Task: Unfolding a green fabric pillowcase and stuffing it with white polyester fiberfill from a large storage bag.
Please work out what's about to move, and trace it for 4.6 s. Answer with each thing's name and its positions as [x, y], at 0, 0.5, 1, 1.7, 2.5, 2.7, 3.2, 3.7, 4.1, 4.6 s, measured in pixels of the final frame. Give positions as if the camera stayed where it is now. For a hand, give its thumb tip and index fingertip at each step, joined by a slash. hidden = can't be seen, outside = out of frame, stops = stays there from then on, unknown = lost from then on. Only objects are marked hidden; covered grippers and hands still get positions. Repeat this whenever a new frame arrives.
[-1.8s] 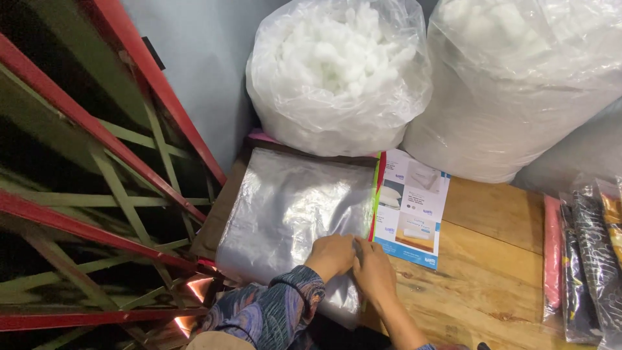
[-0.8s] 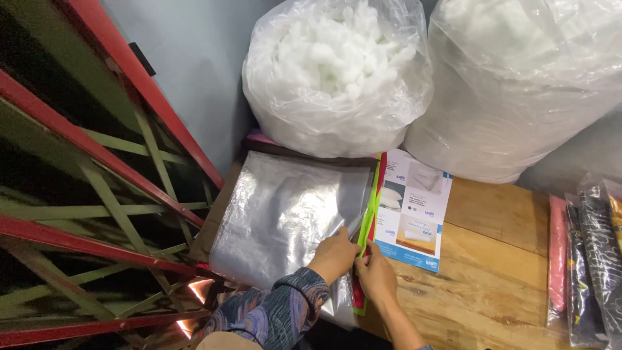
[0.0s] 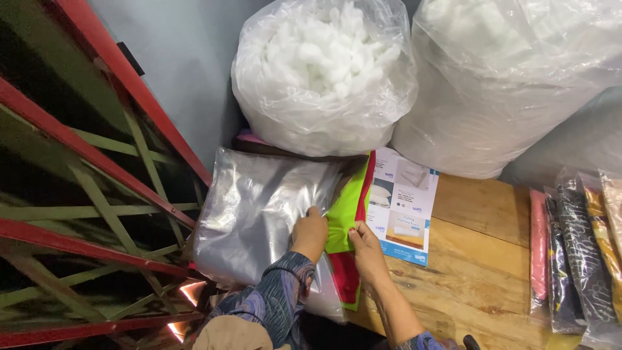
green fabric pillowcase: [346, 214] [355, 213] [388, 253] [387, 246] [402, 245] [397, 241] [403, 243] [398, 231] [400, 235] [400, 236]
left hand: [319, 225]/[317, 225] [298, 200]/[298, 198] [332, 234]/[339, 220] [401, 230]/[372, 207] [401, 227]/[396, 194] [386, 216]/[381, 178] [405, 230]/[390, 200] [412, 250]/[427, 223] [415, 237]/[428, 220] [428, 239]/[429, 222]
right hand: [353, 232]/[346, 233] [401, 224]/[400, 229] [460, 228]/[465, 222] [423, 222]/[419, 222] [421, 252]/[428, 230] [416, 264]/[417, 256] [436, 229]/[427, 225] [445, 228]/[428, 216] [434, 234]/[434, 219] [434, 234]/[432, 232]

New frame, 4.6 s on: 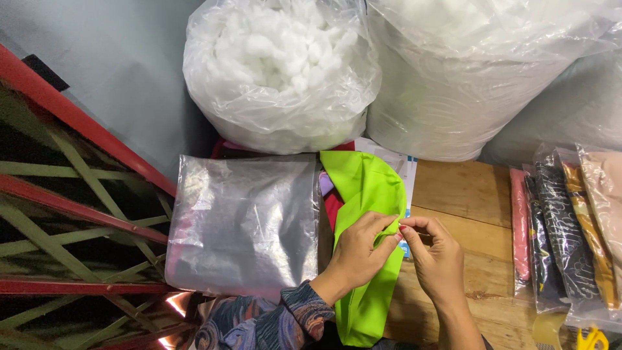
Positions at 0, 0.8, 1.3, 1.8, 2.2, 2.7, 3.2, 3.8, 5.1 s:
green fabric pillowcase: [370, 233] [370, 238] [374, 239] [394, 259] [400, 260] [407, 274] [408, 277] [449, 233] [405, 252]
left hand: [398, 235]/[398, 217] [392, 236]/[387, 220] [391, 250]/[400, 235] [352, 215]/[367, 209] [319, 197]/[333, 193] [332, 214]/[343, 215] [336, 222]/[347, 223] [320, 171]/[324, 160] [390, 245]/[386, 245]
right hand: [404, 229]/[403, 226] [397, 234]/[400, 221] [429, 224]/[423, 218] [528, 245]/[521, 234] [587, 269]/[586, 264] [590, 286]/[589, 278] [584, 287]/[582, 279] outside [442, 271]/[430, 236]

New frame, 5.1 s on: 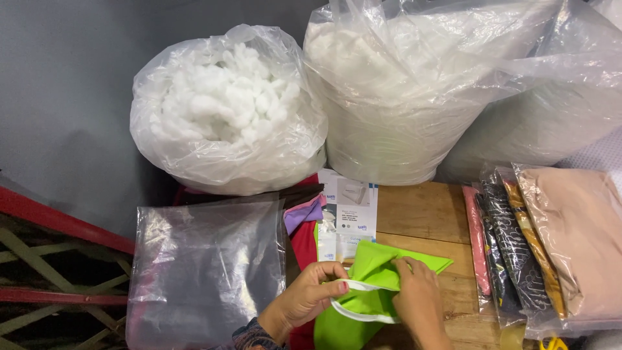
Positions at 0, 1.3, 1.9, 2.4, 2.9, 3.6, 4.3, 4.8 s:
green fabric pillowcase: [369, 287] [387, 278] [370, 257] [382, 262] [378, 260] [368, 264] [387, 269] [364, 267]
left hand: [349, 288]/[346, 288] [309, 244]/[300, 216] [312, 271]/[318, 258] [324, 262]/[321, 270] [294, 236]/[310, 233] [287, 231]/[301, 228] [325, 264]/[326, 269] [295, 235]/[317, 233]
right hand: [409, 298]/[394, 263] [464, 261]/[434, 256] [440, 269]/[428, 258] [475, 273]/[458, 266] [478, 285]/[470, 270] [451, 267]/[437, 264] [465, 257]/[453, 246] [426, 271]/[426, 255]

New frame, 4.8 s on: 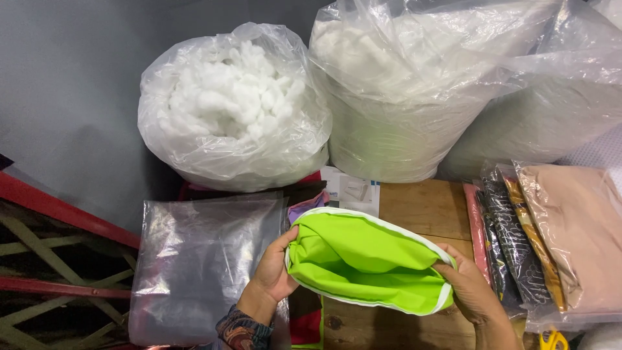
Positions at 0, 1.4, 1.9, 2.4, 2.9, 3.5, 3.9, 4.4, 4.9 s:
green fabric pillowcase: [367, 261] [375, 258] [360, 261] [384, 260] [377, 273] [361, 269] [372, 271] [349, 277] [347, 278]
left hand: [299, 230]/[321, 228] [304, 238]/[302, 243] [292, 221]/[324, 224] [329, 265]/[332, 246] [304, 261]/[312, 255] [301, 239]/[316, 238] [297, 236]/[318, 237] [302, 239]/[322, 242] [314, 239]/[332, 239]
right hand: [428, 265]/[428, 249] [438, 269]/[437, 243] [436, 276]/[417, 263] [452, 253]/[443, 240] [427, 267]/[424, 250] [428, 258]/[419, 258] [452, 238]/[431, 241] [412, 250]/[406, 252] [399, 260]/[389, 251]

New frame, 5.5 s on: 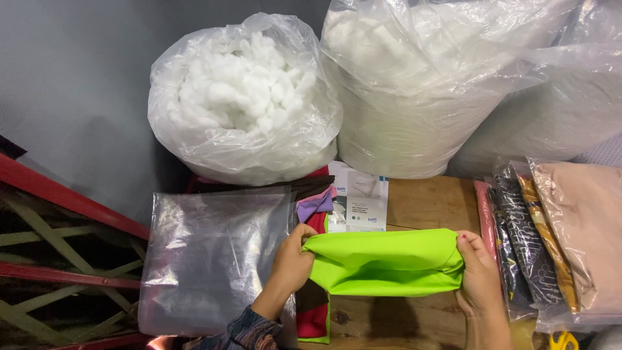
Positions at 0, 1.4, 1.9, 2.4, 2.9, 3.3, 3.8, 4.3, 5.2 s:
left hand: [304, 256]/[318, 242] [300, 260]/[319, 258] [301, 263]/[326, 240] [335, 269]/[338, 226] [318, 252]/[325, 234] [328, 255]/[321, 247] [303, 251]/[318, 231] [316, 277]/[329, 239] [334, 256]/[339, 239]
right hand: [459, 238]/[457, 236] [436, 276]/[439, 243] [438, 274]/[443, 240] [448, 274]/[429, 241] [449, 264]/[437, 249] [486, 246]/[482, 241] [472, 275]/[475, 245] [448, 271]/[450, 239] [451, 276]/[449, 250]

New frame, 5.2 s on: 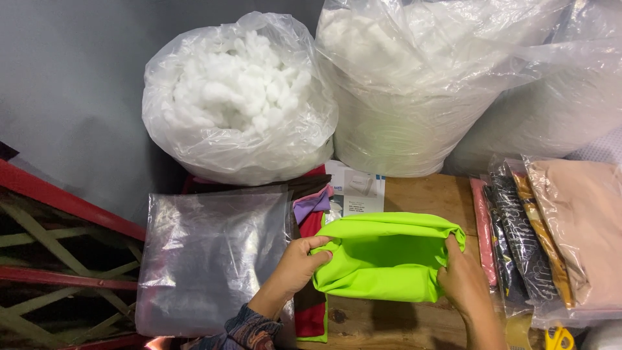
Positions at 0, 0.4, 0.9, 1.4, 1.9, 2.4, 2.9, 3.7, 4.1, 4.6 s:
green fabric pillowcase: [386, 256] [383, 258] [396, 255] [393, 249] [386, 251] [391, 249] [388, 256] [394, 249] [375, 272] [373, 275]
left hand: [331, 255]/[336, 238] [326, 257]/[331, 237] [307, 256]/[316, 221] [304, 253]/[311, 225] [325, 259]/[316, 205] [326, 250]/[326, 250] [310, 238]/[329, 229] [305, 252]/[327, 242] [317, 275]/[331, 261] [334, 290]/[342, 290]
right hand: [447, 274]/[445, 248] [445, 263]/[453, 231] [482, 253]/[469, 223] [482, 236]/[466, 224] [446, 261]/[449, 230] [467, 239]/[455, 230] [472, 249]/[458, 224] [474, 249]/[470, 225] [429, 266]/[417, 253] [406, 271]/[402, 268]

